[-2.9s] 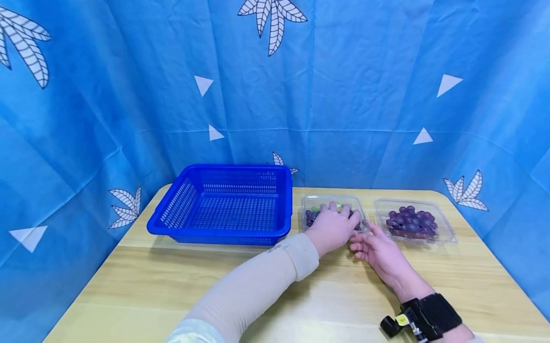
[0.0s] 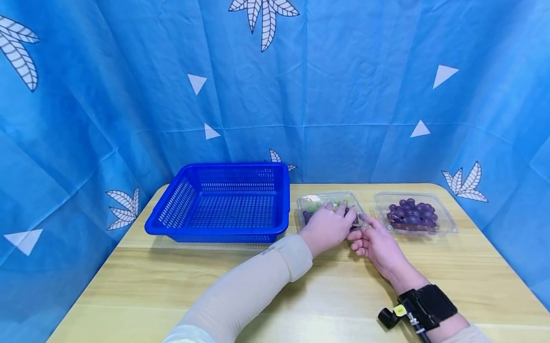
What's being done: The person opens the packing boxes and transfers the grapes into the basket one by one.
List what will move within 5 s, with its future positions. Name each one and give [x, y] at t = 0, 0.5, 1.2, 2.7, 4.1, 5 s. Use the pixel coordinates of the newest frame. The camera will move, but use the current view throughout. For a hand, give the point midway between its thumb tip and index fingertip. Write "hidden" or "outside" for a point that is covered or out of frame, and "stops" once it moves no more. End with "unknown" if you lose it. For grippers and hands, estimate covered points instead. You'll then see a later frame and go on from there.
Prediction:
left hand: [347, 216] [349, 221] [342, 221] [325, 215] [326, 213] [328, 204]

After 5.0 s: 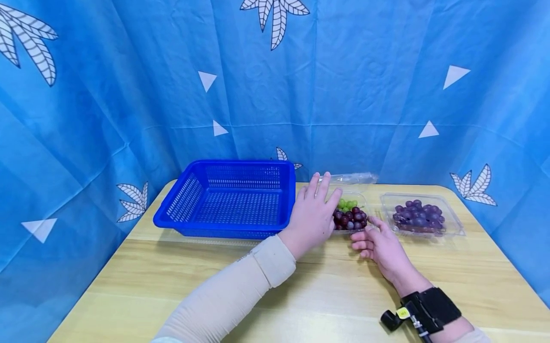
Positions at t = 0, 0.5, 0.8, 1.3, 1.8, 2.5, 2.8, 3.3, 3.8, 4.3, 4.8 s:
bunch of dark red grapes: [344, 219] [344, 219] [344, 219] [344, 219] [344, 219] [349, 224] [350, 224] [349, 223] [349, 217] [348, 201] [349, 203]
left hand: [334, 202] [333, 208] [332, 216] [335, 219] [345, 217] [348, 221] [350, 226] [347, 225] [344, 217] [342, 201] [346, 205]

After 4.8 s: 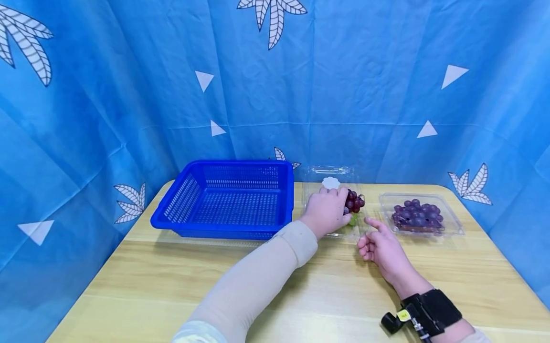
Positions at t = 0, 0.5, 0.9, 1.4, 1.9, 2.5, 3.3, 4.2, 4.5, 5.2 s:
bunch of dark red grapes: [348, 204] [348, 206] [349, 208] [350, 207] [350, 205] [331, 193] [281, 182] [276, 197] stops
left hand: [345, 205] [344, 209] [342, 210] [346, 209] [349, 202] [332, 175] [278, 158] [273, 182] [273, 188] [274, 191]

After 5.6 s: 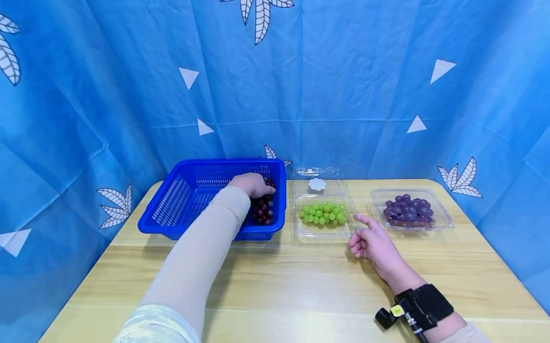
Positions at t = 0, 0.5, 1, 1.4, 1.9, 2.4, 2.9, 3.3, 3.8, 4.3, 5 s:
bunch of green grapes: [322, 214] [322, 214] [322, 214] [322, 214] [322, 214] [322, 214] [322, 214] [335, 221] [335, 225] [335, 225] [338, 215]
left hand: [265, 191] [267, 180] [279, 172] [305, 173] [336, 192] [339, 205] [329, 219] [329, 220] [330, 222] [329, 221] [332, 218]

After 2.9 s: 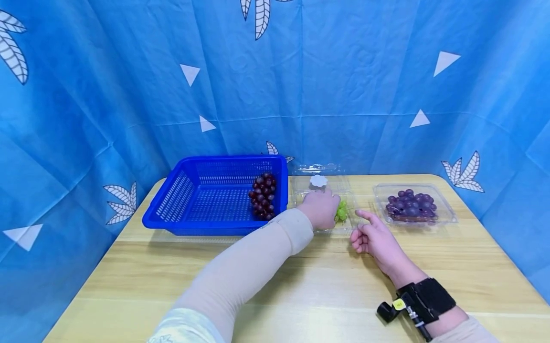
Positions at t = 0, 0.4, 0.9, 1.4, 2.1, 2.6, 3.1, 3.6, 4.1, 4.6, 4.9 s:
bunch of green grapes: [333, 212] [335, 216] [335, 219] [335, 219] [338, 211] [345, 181] [277, 143] [230, 171] [232, 188] [237, 198] [238, 199]
left hand: [331, 214] [330, 216] [332, 218] [330, 217] [334, 213] [339, 183] [274, 138] [232, 165] [234, 182] [235, 186] [238, 187]

